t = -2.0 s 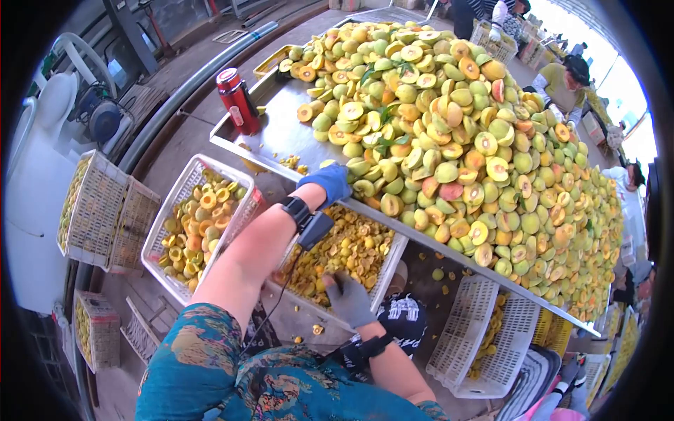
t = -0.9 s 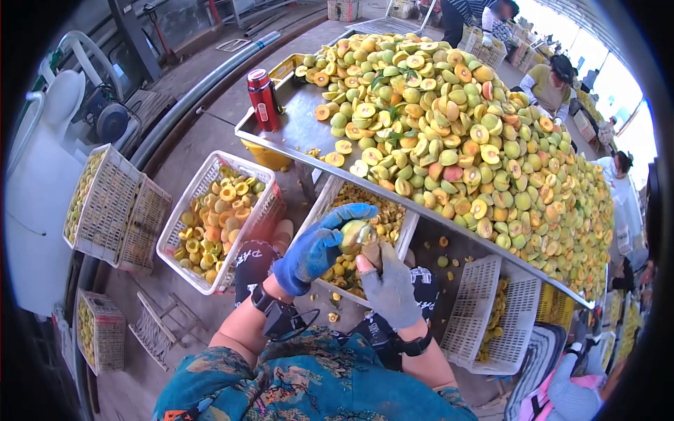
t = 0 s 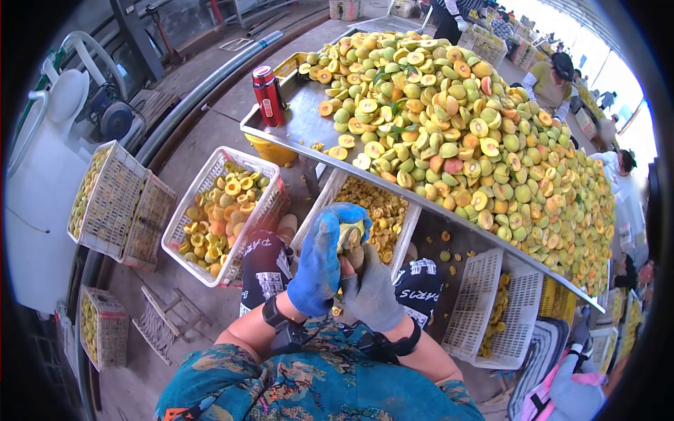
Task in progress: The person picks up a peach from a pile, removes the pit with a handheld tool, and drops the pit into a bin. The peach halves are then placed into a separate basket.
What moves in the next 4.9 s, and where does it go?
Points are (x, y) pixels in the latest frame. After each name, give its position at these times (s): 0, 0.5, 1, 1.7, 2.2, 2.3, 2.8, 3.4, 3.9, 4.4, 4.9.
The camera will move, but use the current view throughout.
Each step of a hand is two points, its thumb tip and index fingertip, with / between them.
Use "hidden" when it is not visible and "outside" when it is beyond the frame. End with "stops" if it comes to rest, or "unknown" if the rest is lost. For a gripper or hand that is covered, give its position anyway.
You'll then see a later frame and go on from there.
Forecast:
wooden-handled pitting tool: (355, 255) (355, 268) (352, 262) (365, 235) (373, 230) (373, 234) (363, 231) (357, 233) (344, 256) (349, 257) (383, 228)
yellow peach half: (338, 153) (338, 153) (338, 153) (338, 153) (338, 153) (338, 153) (350, 145) (351, 208) (333, 232) (346, 235) hidden
left hand: (327, 220)/(355, 216) (335, 209)/(366, 236) (338, 204)/(359, 228) (338, 210)/(341, 211) (278, 182)/(271, 176) (268, 169)/(256, 160) (351, 155)/(346, 143) (327, 198)/(359, 197) (318, 208)/(349, 216) (342, 201)/(365, 230) (267, 174)/(254, 162)
right hand: (336, 263)/(353, 250) (342, 278)/(350, 269) (338, 275)/(340, 278) (359, 235)/(369, 239) (366, 230)/(374, 235) (365, 232)/(371, 237) (356, 233)/(365, 233) (344, 240)/(358, 233) (331, 266)/(345, 256) (347, 260)/(340, 277) (385, 229)/(369, 237)

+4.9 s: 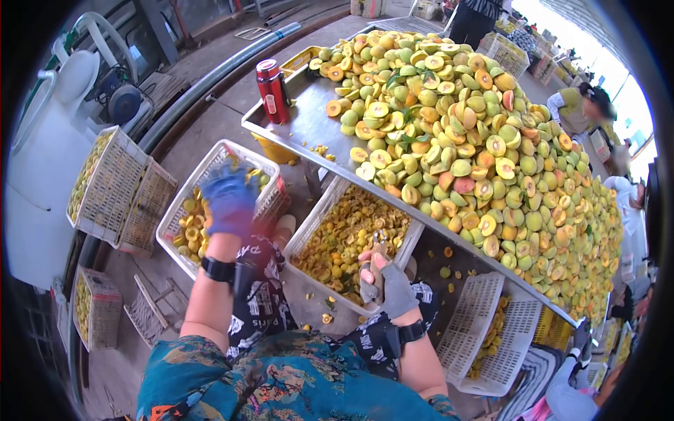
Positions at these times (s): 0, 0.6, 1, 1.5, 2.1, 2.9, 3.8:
wooden-handled pitting tool: (378, 253) (369, 244) (362, 245) (335, 274) (342, 291) (370, 270) (371, 248)
yellow peach half: (358, 155) (346, 175) (336, 193) (330, 253) (341, 265) hidden hidden
left hand: (258, 181)/(246, 166) (363, 159)/(356, 147) (322, 167)/(346, 174) (310, 241)/(339, 237) (331, 233)/(356, 256) (280, 199)/(273, 185) (363, 164)/(362, 160)
right hand: (379, 255)/(361, 260) (369, 243)/(354, 251) (348, 253)/(353, 250) (318, 283)/(334, 273) (328, 302)/(339, 293) (386, 260)/(353, 261) (366, 251)/(361, 255)

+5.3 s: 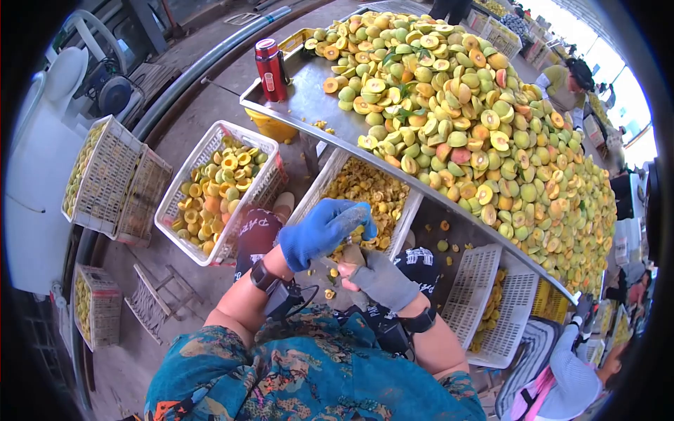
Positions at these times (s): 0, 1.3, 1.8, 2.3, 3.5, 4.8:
wooden-handled pitting tool: (353, 255) (380, 210) (364, 219) (365, 219) (359, 209) (348, 265)
pale yellow peach half: (356, 230) (344, 198) (339, 208) (345, 211) hidden hidden
green-skinned peach half: hidden hidden hidden hidden (358, 135) (336, 246)
left hand: (365, 207)/(370, 230) (342, 191)/(345, 187) (335, 197)/(341, 189) (344, 203)/(337, 195) (359, 135)/(356, 125) (322, 232)/(346, 220)
right hand: (342, 267)/(344, 270) (370, 212)/(365, 217) (356, 227)/(369, 214) (359, 230)/(372, 208) (353, 210)/(356, 209) (335, 276)/(351, 262)

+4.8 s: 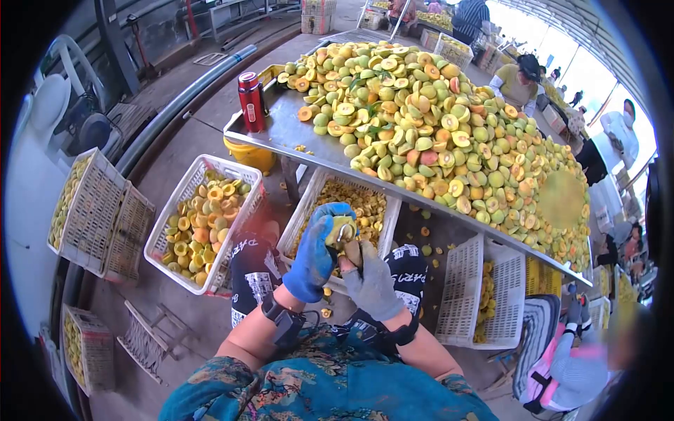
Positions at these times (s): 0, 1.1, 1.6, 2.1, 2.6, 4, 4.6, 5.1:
wooden-handled pitting tool: (352, 249) (338, 268) (347, 249) (359, 226) (356, 233) (352, 253) (317, 268) (321, 272)
green-skinned peach half: (340, 230) (338, 247) (340, 220) (340, 223) hidden hidden hidden hidden
yellow peach half: hidden hidden hidden hidden hidden (331, 217) (306, 248) (313, 247)
left hand: (327, 217)/(345, 208) (343, 224)/(346, 246) (332, 206)/(344, 209) (334, 220)/(335, 204) (271, 188)/(260, 174) (323, 203)/(337, 199) (289, 237)/(313, 231) (298, 232)/(324, 234)
right hand: (342, 260)/(354, 247) (328, 284)/(334, 287) (340, 254)/(345, 251) (354, 231)/(361, 222) (352, 236)/(358, 236) (345, 262)/(350, 253) (306, 279)/(318, 270) (310, 280)/(317, 273)

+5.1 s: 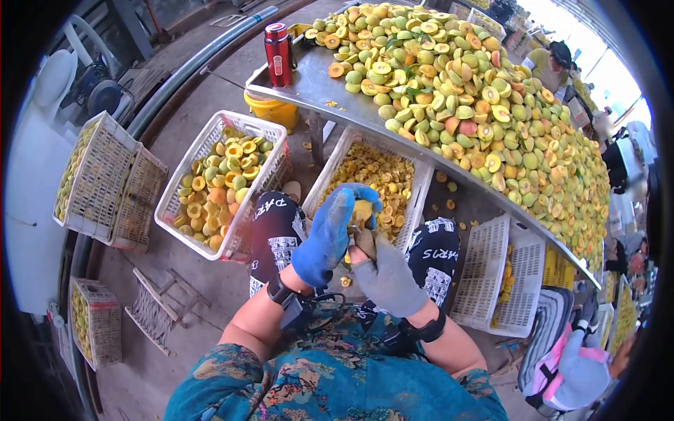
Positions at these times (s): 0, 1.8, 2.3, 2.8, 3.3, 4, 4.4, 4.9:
wooden-handled pitting tool: (364, 241) (396, 184) (400, 182) (405, 181) (372, 211) (363, 229) (358, 235) (364, 239)
yellow peach half: hidden hidden (427, 110) (394, 115) (363, 187) (358, 204) (356, 207) (369, 218)
left hand: (346, 192)/(373, 197) (304, 128)/(282, 112) (412, 115)/(429, 114) (397, 110)/(394, 99) (350, 182)/(361, 172) (343, 195)/(353, 185) (342, 188)/(359, 191) (374, 198)/(382, 220)
right hand: (352, 251)/(358, 242) (394, 189)/(400, 183) (397, 182)/(397, 184) (398, 184)/(399, 184) (354, 221)/(370, 205) (353, 242)/(362, 229) (347, 247)/(353, 235) (357, 255)/(355, 261)

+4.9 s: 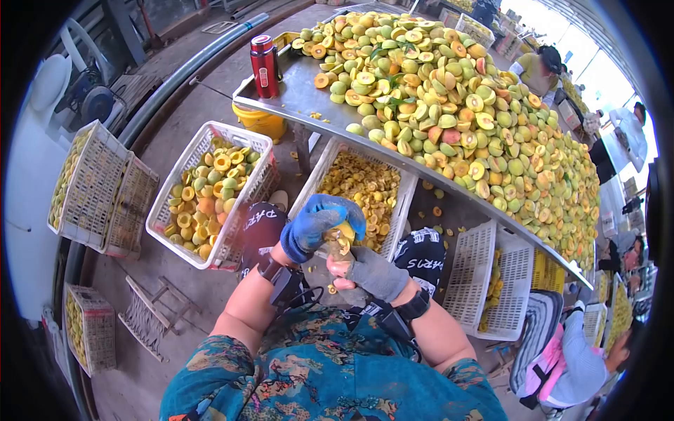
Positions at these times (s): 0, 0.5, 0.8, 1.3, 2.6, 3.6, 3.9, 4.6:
wooden-handled pitting tool: (339, 252) (372, 216) (366, 204) (377, 196) (373, 194) (353, 222) (345, 240) (357, 246)
yellow peach half: (342, 232) (341, 193) (347, 198) hidden hidden hidden hidden hidden
yellow peach half: hidden hidden hidden hidden hidden (348, 197) (344, 217) (344, 205)
left hand: (346, 213)/(356, 233) (334, 179)/(342, 180) (343, 175)/(346, 180) (283, 156)/(271, 144) (371, 126)/(377, 122) (331, 190)/(346, 181) (319, 187)/(353, 199) (323, 174)/(352, 178)
right hand: (332, 266)/(331, 272) (377, 204)/(361, 234) (362, 206)/(368, 207) (372, 197)/(383, 198) (366, 197)/(368, 199) (339, 229)/(352, 218) (330, 251)/(345, 239) (362, 233)/(340, 259)

